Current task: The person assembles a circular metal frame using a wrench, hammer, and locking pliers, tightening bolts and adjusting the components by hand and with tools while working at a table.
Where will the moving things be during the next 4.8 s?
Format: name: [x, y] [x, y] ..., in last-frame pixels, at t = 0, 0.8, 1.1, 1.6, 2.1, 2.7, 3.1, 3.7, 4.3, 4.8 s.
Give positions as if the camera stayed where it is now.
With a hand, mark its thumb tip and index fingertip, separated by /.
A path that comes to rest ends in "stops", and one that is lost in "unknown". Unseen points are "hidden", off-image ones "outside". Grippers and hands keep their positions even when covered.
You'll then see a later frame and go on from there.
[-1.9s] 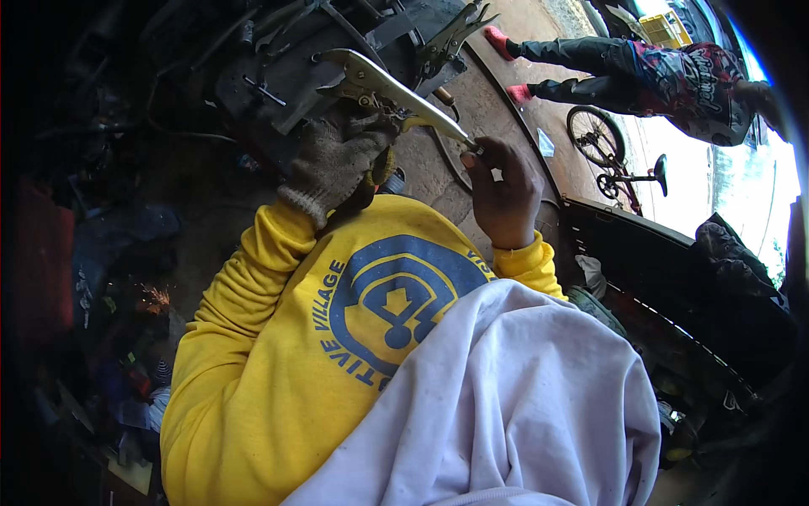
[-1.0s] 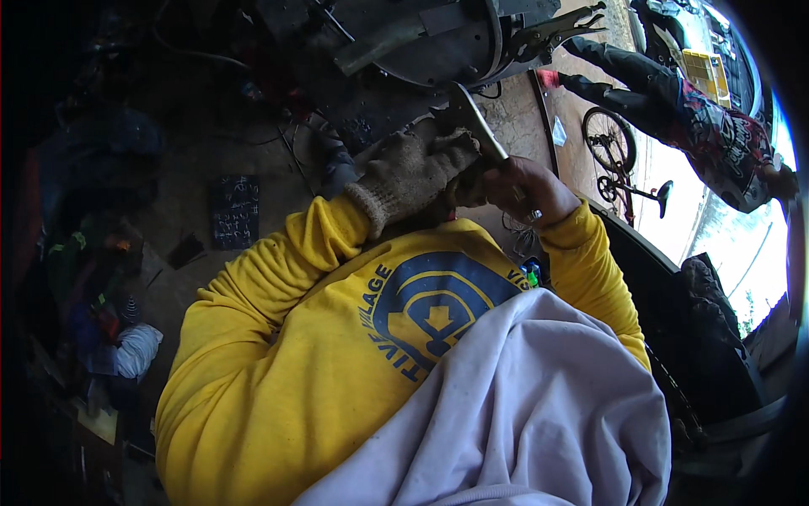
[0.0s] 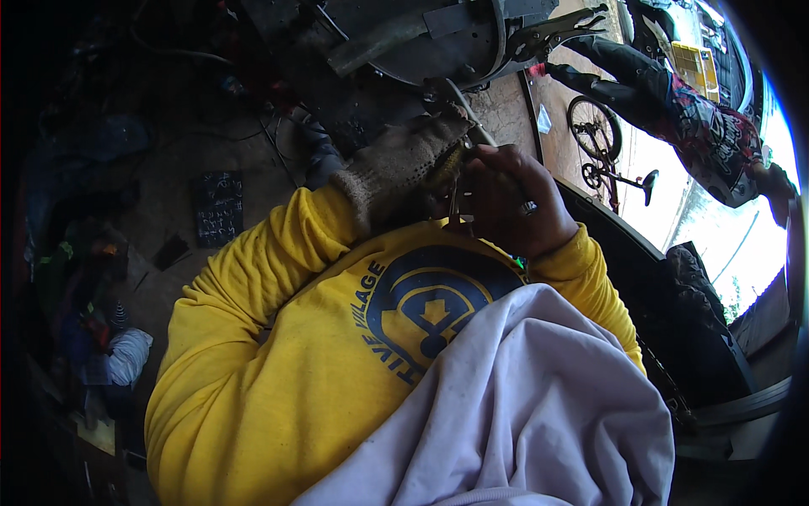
locking pliers with red lever: [473, 134] [475, 141] [479, 141] [475, 140] [480, 154] [495, 130] [496, 127] [490, 122] [488, 135] [477, 134]
left hand: [466, 178]/[465, 129] [449, 174]/[461, 109] [458, 179]/[469, 118] [464, 157]/[467, 136] [462, 154]/[469, 133] [486, 165]/[498, 144] [487, 172]/[492, 157] [465, 180]/[489, 147] [469, 183]/[484, 154] [466, 162]/[460, 137]
right hand: [479, 213]/[469, 159] [500, 185]/[467, 185] [487, 192]/[461, 187] [477, 222]/[448, 177] [517, 225]/[481, 199] [473, 219]/[459, 196] [552, 194]/[571, 180] [552, 194]/[548, 188] [542, 160]/[473, 163] [510, 157]/[460, 167]

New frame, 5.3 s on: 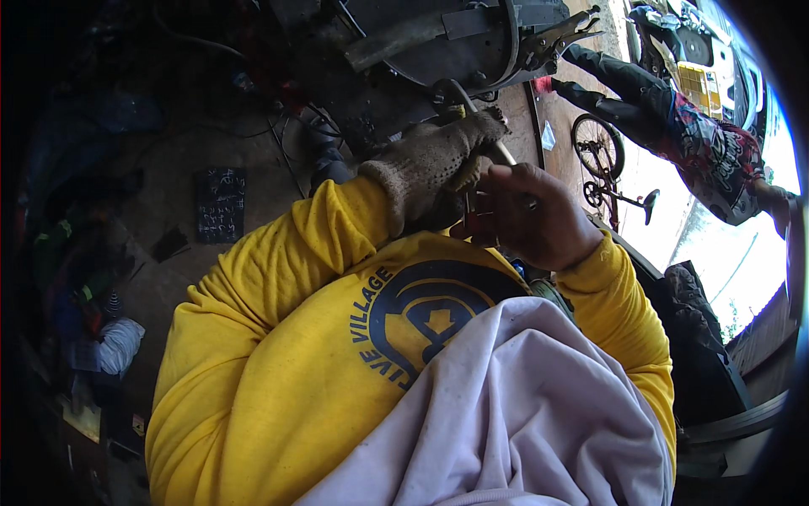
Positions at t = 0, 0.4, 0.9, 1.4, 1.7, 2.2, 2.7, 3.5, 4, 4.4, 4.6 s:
locking pliers with red lever: [490, 142] [507, 136] [505, 139] [499, 145] [500, 147] [500, 143] [499, 148] [496, 143] [487, 145] stops
left hand: [494, 161]/[496, 139] [493, 161]/[505, 140] [486, 175]/[488, 139] [485, 182]/[490, 138] [494, 153]/[487, 142] [489, 188]/[493, 137] [490, 153]/[477, 138] [487, 155]/[484, 131] [482, 127]/[476, 152] [487, 163]/[474, 152] [464, 149]/[459, 134]
right hand: [506, 167]/[473, 175] [527, 169]/[489, 180] [524, 166]/[486, 178] [512, 181]/[481, 188] [505, 186]/[478, 193] [508, 191]/[481, 194] [510, 224]/[494, 224] [502, 219]/[481, 199] [492, 227]/[470, 206] [486, 185]/[467, 186] [507, 145]/[470, 166]

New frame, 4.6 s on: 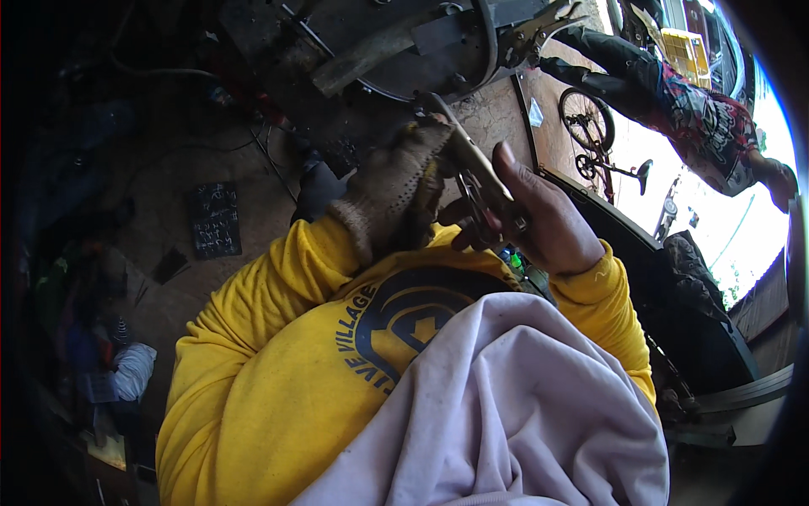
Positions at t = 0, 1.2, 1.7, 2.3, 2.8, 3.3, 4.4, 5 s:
locking pliers with red lever: [470, 164] [452, 168] stops
all-metal locking pliers: [537, 32] [490, 5] [527, 36] [519, 94] [543, 128] [509, 133] [480, 112] [459, 98]
left hand: [451, 164]/[444, 144] [464, 173]/[460, 145] [455, 124]/[434, 85] [504, 114]/[494, 109] [555, 143]/[548, 128] [528, 148]/[497, 105] [494, 138]/[454, 82] [478, 120]/[429, 73]
right hand: [495, 160]/[459, 181] outside [560, 42]/[551, 34] [563, 111]/[568, 104] [563, 161]/[567, 131] [478, 40]/[471, 22] outside outside

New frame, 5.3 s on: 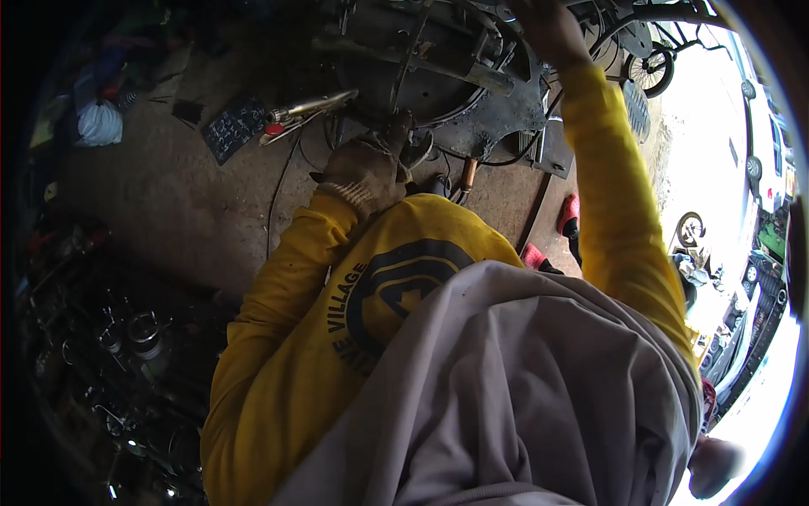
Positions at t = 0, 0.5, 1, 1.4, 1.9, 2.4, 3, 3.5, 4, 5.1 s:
all-metal locking pliers: [404, 145] [403, 148] [402, 155] [405, 152] [407, 152] [406, 154] [385, 155] [380, 155] [382, 150] [368, 151]
metal-handled hammer: [516, 15] [493, 162] [470, 156] [482, 146] [472, 138] [457, 151] [445, 156] [443, 163] [457, 161] [433, 156]
left hand: [399, 175]/[399, 115] [396, 176]/[394, 116] [388, 179]/[396, 118] [388, 177]/[399, 117] [393, 173]/[398, 119] [389, 177]/[400, 122] [375, 175]/[377, 131] [368, 179]/[372, 135] [364, 176]/[376, 120] [359, 172]/[365, 118]
right hand: [507, 14]/[507, 2] [485, 198]/[496, 192] [459, 194]/[472, 187] [470, 184]/[480, 184] [466, 181]/[477, 179] [455, 192]/[466, 184] [444, 197]/[458, 193] [440, 201]/[457, 201] [448, 196]/[461, 189] [429, 193]/[445, 195]

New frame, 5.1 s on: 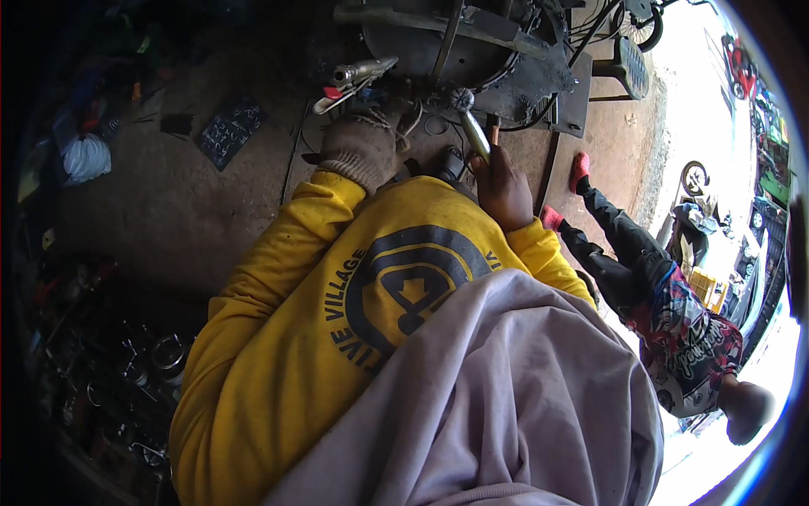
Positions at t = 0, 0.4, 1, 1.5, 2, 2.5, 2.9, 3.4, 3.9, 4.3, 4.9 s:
all-metal locking pliers: [402, 123] [380, 142] [358, 167] [360, 174] [376, 152] [445, 72] [424, 87] [420, 86] [529, 125] [538, 126] [545, 119]
metal-handled hammer: [470, 123] [462, 120] [512, 97] outside hidden hidden hidden hidden hidden hidden hidden
left hand: [395, 146]/[393, 90] [378, 166]/[379, 114] [355, 187]/[346, 142] [379, 199]/[361, 150] [416, 185]/[389, 112] [519, 69]/[513, 53] [473, 74]/[469, 50] [464, 68]/[442, 47] [535, 106]/[536, 120] [527, 98]/[534, 113] [540, 100]/[546, 123]
right hand: [472, 160]/[486, 161] [469, 160]/[482, 154] [506, 137]/[519, 138] outside outside [539, 185]/[535, 69] [544, 182]/[542, 129] [538, 168]/[546, 124] [567, 146]/[521, 135] [567, 175]/[549, 133] [567, 156]/[550, 122]

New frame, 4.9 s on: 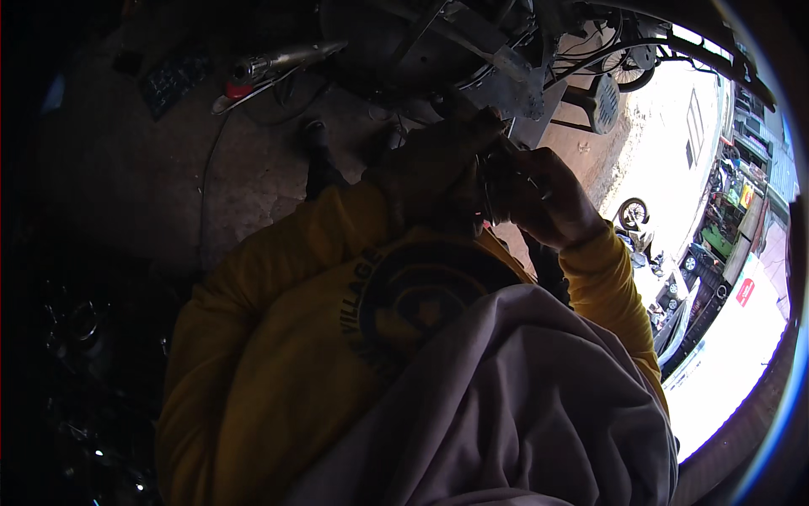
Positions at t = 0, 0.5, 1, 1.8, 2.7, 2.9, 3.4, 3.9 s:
all-metal locking pliers: [498, 147] [502, 148] [500, 153] [483, 145] [481, 138] [479, 132] [491, 136] [434, 71]
left hand: [499, 131]/[497, 155] [499, 113]/[495, 148] [497, 116]/[498, 146] [473, 164]/[465, 155] [419, 114]/[409, 99] [412, 110]/[396, 103] [395, 139]/[406, 90] [372, 124]/[376, 65]
right hand: [511, 198]/[503, 159] [515, 214]/[493, 178] [506, 213]/[488, 181] [498, 206]/[478, 192] [498, 204]/[487, 186] [501, 185]/[494, 189] [559, 144]/[505, 140] [419, 208]/[422, 201]

